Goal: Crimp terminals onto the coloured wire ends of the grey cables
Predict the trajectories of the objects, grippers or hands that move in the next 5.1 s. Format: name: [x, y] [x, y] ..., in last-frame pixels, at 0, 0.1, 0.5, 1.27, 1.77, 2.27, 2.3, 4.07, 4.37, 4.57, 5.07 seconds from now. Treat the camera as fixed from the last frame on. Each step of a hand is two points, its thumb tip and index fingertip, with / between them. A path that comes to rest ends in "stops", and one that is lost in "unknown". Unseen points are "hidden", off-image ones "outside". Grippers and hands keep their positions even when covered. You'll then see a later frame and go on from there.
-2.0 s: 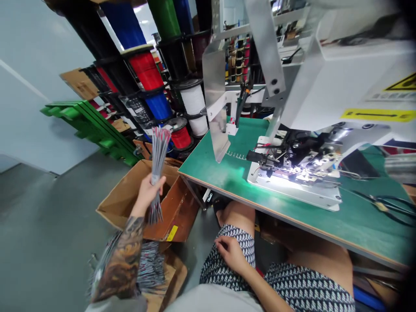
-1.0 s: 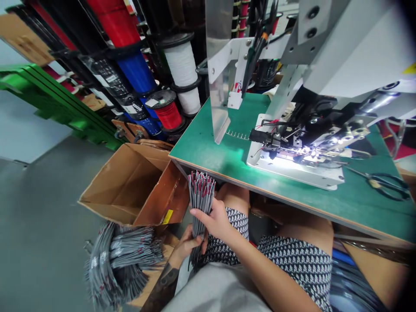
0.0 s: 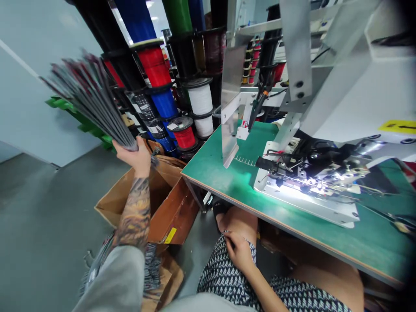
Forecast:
bundle of grey cables: [137, 129] [131, 120] [147, 116] [133, 109] [149, 110] [157, 130] [154, 125] [192, 251] [205, 246] [205, 227] [191, 232]

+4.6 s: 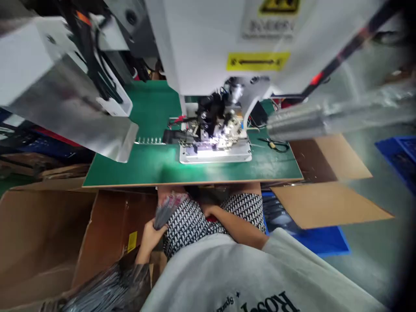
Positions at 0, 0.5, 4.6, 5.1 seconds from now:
bundle of grey cables: [161, 219] [142, 239] hidden outside
left hand: [169, 228]/[167, 225] [163, 233]/[154, 235] unknown
right hand: [196, 216]/[201, 216] [207, 213]/[207, 207] unknown

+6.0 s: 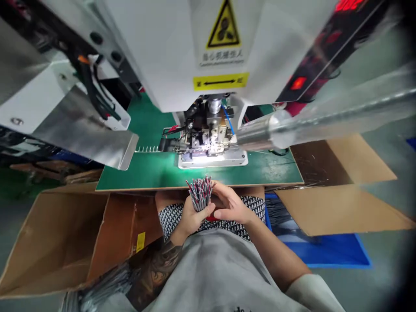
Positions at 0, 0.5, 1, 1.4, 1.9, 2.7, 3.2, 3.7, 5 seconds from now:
bundle of grey cables: [202, 199] [190, 195] [209, 177] [213, 173] [210, 175] [211, 171] stops
single grey cable: hidden hidden hidden hidden hidden [207, 167] [206, 166] [190, 174] [205, 178]
left hand: [218, 205]/[211, 206] [199, 191]/[198, 193] [195, 198]/[194, 209] [184, 174]/[188, 171] [186, 170]/[189, 171] [209, 164]/[211, 172] [209, 168]/[208, 167] [196, 167]/[194, 168] [215, 173]/[215, 177]
right hand: [209, 215]/[202, 186] [202, 221]/[197, 196] [232, 179]/[232, 169] [235, 177]/[234, 171] [231, 176]/[230, 174] [212, 166]/[212, 171] [211, 158]/[214, 163] [201, 172]/[198, 174] [209, 164]/[214, 170]

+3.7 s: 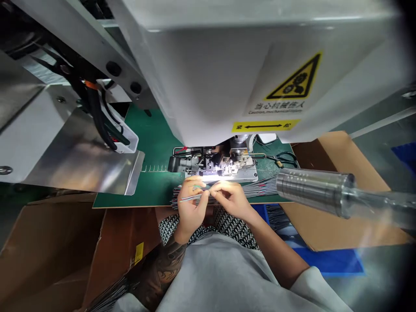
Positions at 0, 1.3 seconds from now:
single grey cable: [200, 196] [216, 200]
left hand: [208, 190]/[205, 190] [227, 196]/[226, 199]
right hand: [211, 193]/[207, 194] [221, 186]/[225, 192]

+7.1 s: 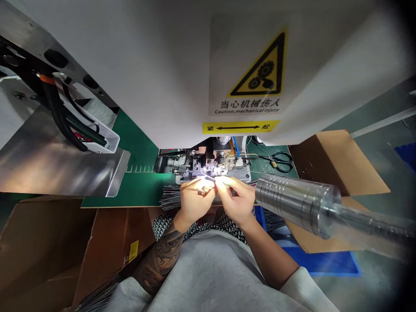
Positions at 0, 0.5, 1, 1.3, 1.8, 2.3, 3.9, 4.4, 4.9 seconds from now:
single grey cable: [209, 185] [210, 184] [208, 185] [202, 197] [203, 206] [201, 207] [210, 196] [209, 190] [208, 191]
left hand: [214, 184]/[210, 196] [214, 181]/[210, 194] [211, 183]/[205, 196] [212, 193]/[211, 198] [219, 208]/[210, 205] [217, 209]/[213, 209] [219, 198]/[217, 202] [213, 195]/[213, 200] [211, 193]/[209, 200]

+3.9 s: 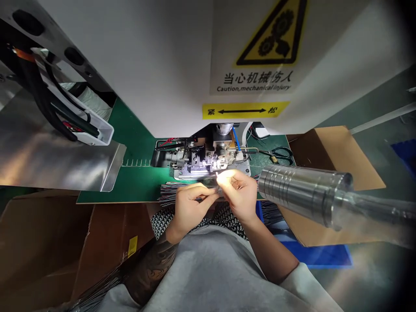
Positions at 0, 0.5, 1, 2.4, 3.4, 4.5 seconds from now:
single grey cable: [209, 191] [209, 184] [207, 186] [208, 180] stops
left hand: [219, 192]/[217, 196] [213, 190]/[212, 194] [210, 188]/[208, 194] [210, 181]/[213, 189] [212, 180]/[211, 184] [215, 178]/[212, 183]
right hand: [216, 178]/[217, 183] [214, 177]/[215, 182] [213, 180]/[212, 185] [219, 171]/[221, 192] unknown

